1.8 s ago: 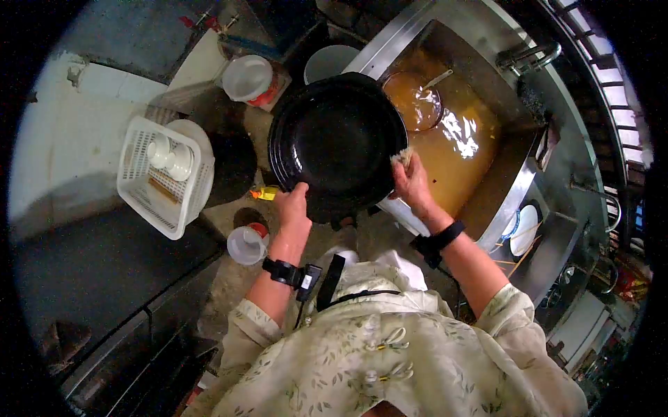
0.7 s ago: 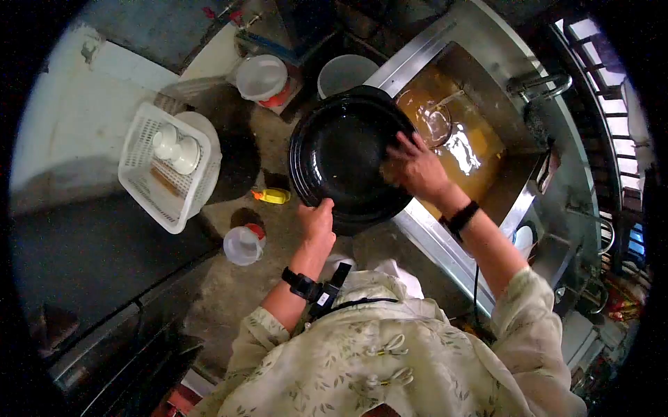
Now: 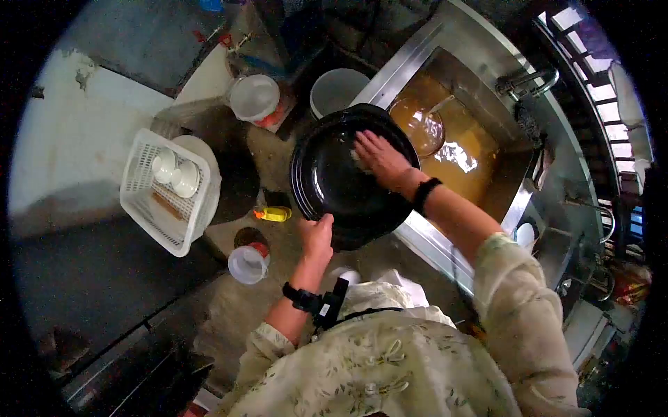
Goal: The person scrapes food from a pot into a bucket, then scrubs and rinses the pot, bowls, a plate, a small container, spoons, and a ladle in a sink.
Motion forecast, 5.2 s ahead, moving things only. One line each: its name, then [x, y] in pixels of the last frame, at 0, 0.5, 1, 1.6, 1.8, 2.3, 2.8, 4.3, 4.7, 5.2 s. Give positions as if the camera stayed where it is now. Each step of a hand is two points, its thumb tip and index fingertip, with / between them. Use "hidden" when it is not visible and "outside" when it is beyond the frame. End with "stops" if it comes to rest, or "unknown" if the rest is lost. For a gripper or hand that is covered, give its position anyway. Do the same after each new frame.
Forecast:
black clay pot: [353, 175] [351, 174] [360, 175] [393, 175] [444, 171] [490, 145] [462, 154] [481, 142] [468, 139] [470, 137]
beige loofah scrubber: [360, 158] [363, 158] [406, 173] [439, 161] [477, 149] [468, 173] [483, 160] [507, 144] [465, 168] [504, 149]
left hand: [329, 214]/[327, 210] [327, 212]/[317, 207] [334, 214]/[315, 203] [358, 241]/[384, 221] [416, 234]/[441, 214] [486, 138]/[475, 130] [455, 138]/[448, 145] [478, 113]/[471, 117] [457, 103]/[456, 105] [463, 110]/[456, 112]
right hand: [374, 165]/[356, 140] [376, 161]/[356, 141] [417, 179]/[410, 160] [431, 176]/[428, 164] [473, 159]/[466, 155] [475, 169]/[466, 168] [493, 156]/[481, 148] [503, 159]/[506, 141] [467, 172]/[465, 163] [508, 155]/[500, 147]

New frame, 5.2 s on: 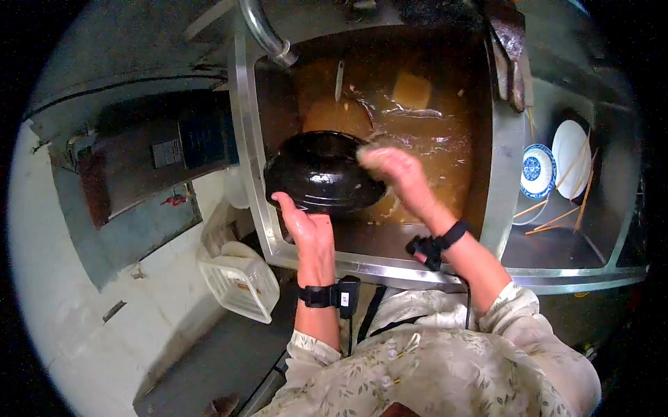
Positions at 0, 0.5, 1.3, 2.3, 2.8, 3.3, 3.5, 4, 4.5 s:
black clay pot: [326, 172] [340, 180] [344, 192] [327, 230] [497, 268] [572, 178] [566, 163] [571, 150] [569, 149]
beige loofah scrubber: [371, 152] [392, 157] [411, 163] hidden hidden hidden hidden hidden hidden
blue and white patterned bowl: [536, 171] [536, 171] [536, 171] [536, 171] [536, 171] [536, 171] [536, 171] [536, 171] [539, 185]
left hand: [271, 187]/[288, 167] [277, 204]/[299, 184] [300, 198]/[317, 193] [298, 293]/[301, 270] [493, 379]/[500, 378] [588, 232]/[589, 229] [589, 204]/[588, 202] [587, 178]/[586, 176] [560, 188]/[568, 173]
right hand: [381, 156]/[366, 152] [397, 148]/[388, 135] [423, 142]/[412, 141] [414, 221]/[422, 193] [575, 295]/[542, 284] [588, 224]/[586, 219] [584, 204]/[580, 198] [585, 190]/[580, 180] [586, 186]/[592, 193]

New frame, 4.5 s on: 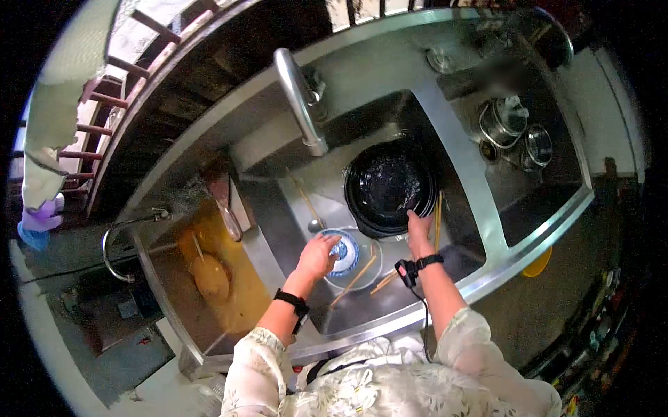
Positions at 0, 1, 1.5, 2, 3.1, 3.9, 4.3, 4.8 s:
beige loofah scrubber: hidden hidden hidden hidden [264, 291] [255, 284] [251, 280] [276, 298]
blue and white patterned bowl: hidden hidden hidden hidden hidden [253, 298] [251, 288] [258, 276]
curved steel faucet spout: [285, 63] [300, 61] [318, 35] stops
left hand: [336, 253]/[341, 234] [327, 150]/[334, 157] [330, 203]/[293, 173] [223, 300]/[226, 297] [265, 297]/[265, 296] [239, 281]/[248, 283] [240, 280]/[245, 277] [249, 280]/[251, 274]
right hand: [412, 211]/[431, 208] [369, 148]/[360, 116] [402, 243]/[393, 224] [241, 323]/[229, 312] [265, 287]/[265, 282] [257, 286]/[259, 281] [259, 282]/[257, 277] [264, 284]/[280, 283]

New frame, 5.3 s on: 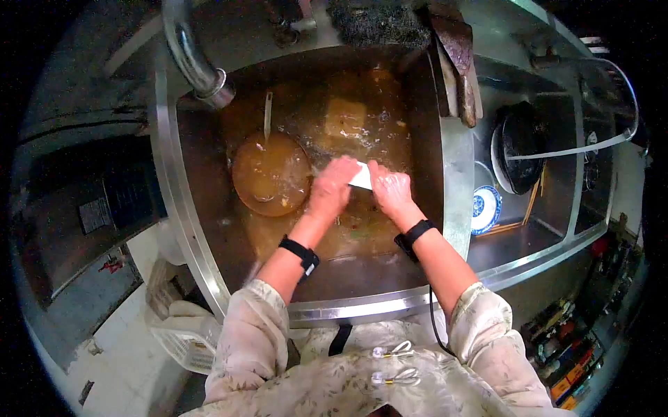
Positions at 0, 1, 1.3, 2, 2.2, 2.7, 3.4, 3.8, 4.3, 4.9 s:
beige loofah scrubber: [366, 223] [352, 212] [363, 188] [344, 206] [356, 195] [380, 218] [413, 251] [415, 246] [418, 239] [422, 230]
blue and white patterned bowl: [360, 175] [327, 188] [298, 194] [328, 228] [327, 199] [339, 249] [505, 191] [486, 196] [507, 196] [492, 197]
left hand: [346, 178]/[360, 165] [312, 213]/[302, 173] [290, 216]/[281, 191] [307, 235]/[320, 201] [314, 217]/[317, 184] [327, 242]/[343, 202] [529, 178]/[520, 166] [498, 177]/[495, 175] [523, 188]/[518, 184] [350, 116]/[328, 108]
right hand: [376, 179]/[376, 167] [349, 196]/[350, 191] [376, 173]/[367, 169] [343, 212]/[338, 195] [345, 202]/[348, 194] [356, 211]/[362, 203] [422, 229]/[417, 225] [421, 229]/[418, 228] [436, 234]/[428, 206] [435, 229]/[422, 211]

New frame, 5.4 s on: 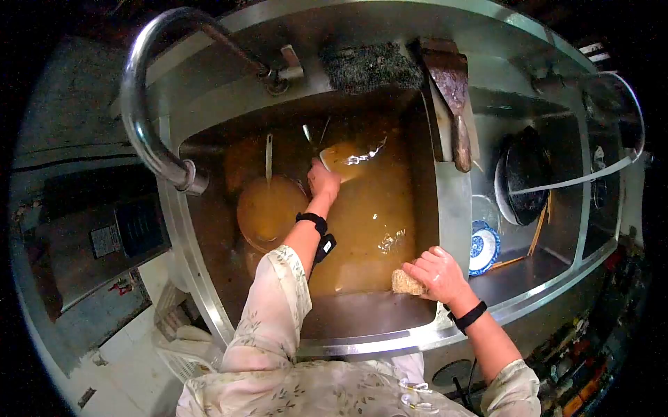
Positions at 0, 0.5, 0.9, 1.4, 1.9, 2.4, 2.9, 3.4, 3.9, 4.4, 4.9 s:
beige loofah scrubber: [407, 283] [407, 281] [408, 280] [408, 280] [407, 279] [406, 284] [333, 278] [333, 277] [347, 266] [362, 278] [361, 292]
small white square dish: [340, 161] [352, 224] [348, 248] [334, 247] [334, 265] [340, 275] [343, 290] [323, 265] [331, 265] [344, 264] [328, 270]
left hand: [335, 170]/[324, 165] [340, 231]/[344, 216] [342, 243]/[340, 244] [316, 256]/[327, 239] [328, 275]/[327, 257] [330, 290]/[335, 270] [331, 297]/[338, 276] [306, 280]/[305, 257] [320, 280]/[321, 266] [321, 288]/[310, 264] [293, 283]/[311, 268]
right hand: [420, 279]/[409, 265] [420, 281]/[410, 267] [420, 277]/[411, 265] [421, 279]/[412, 267] [420, 279]/[412, 266] [416, 283]/[413, 267] [335, 274]/[334, 246] [336, 254]/[337, 259] [339, 265]/[341, 246] [346, 262]/[344, 248] [351, 269]/[342, 257]

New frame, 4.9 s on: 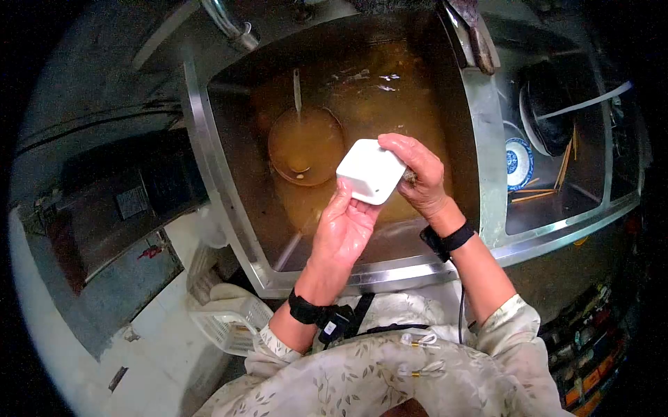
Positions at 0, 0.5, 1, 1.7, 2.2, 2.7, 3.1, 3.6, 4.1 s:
beige loofah scrubber: [408, 176] [363, 208] [397, 178] [366, 197] [450, 159] [459, 166] [465, 172] [472, 177] [459, 170]
small white square dish: [371, 171] [346, 196] [358, 189] [332, 192] [452, 182] [540, 82] [502, 93] stops
left hand: [338, 178]/[354, 165] [360, 209]/[367, 194] [337, 194]/[345, 178] [318, 200]/[322, 183] [449, 182]/[436, 169] [528, 94]/[526, 90] [503, 109]/[497, 108] [378, 107]/[379, 105] [358, 110]/[358, 114]
right hand: [395, 158]/[388, 135] [366, 189]/[348, 169] [387, 152]/[368, 153] [358, 182]/[342, 159] [455, 128]/[448, 103] [462, 163]/[457, 155] [469, 185]/[452, 158] [474, 170]/[461, 154] [463, 162]/[452, 149]

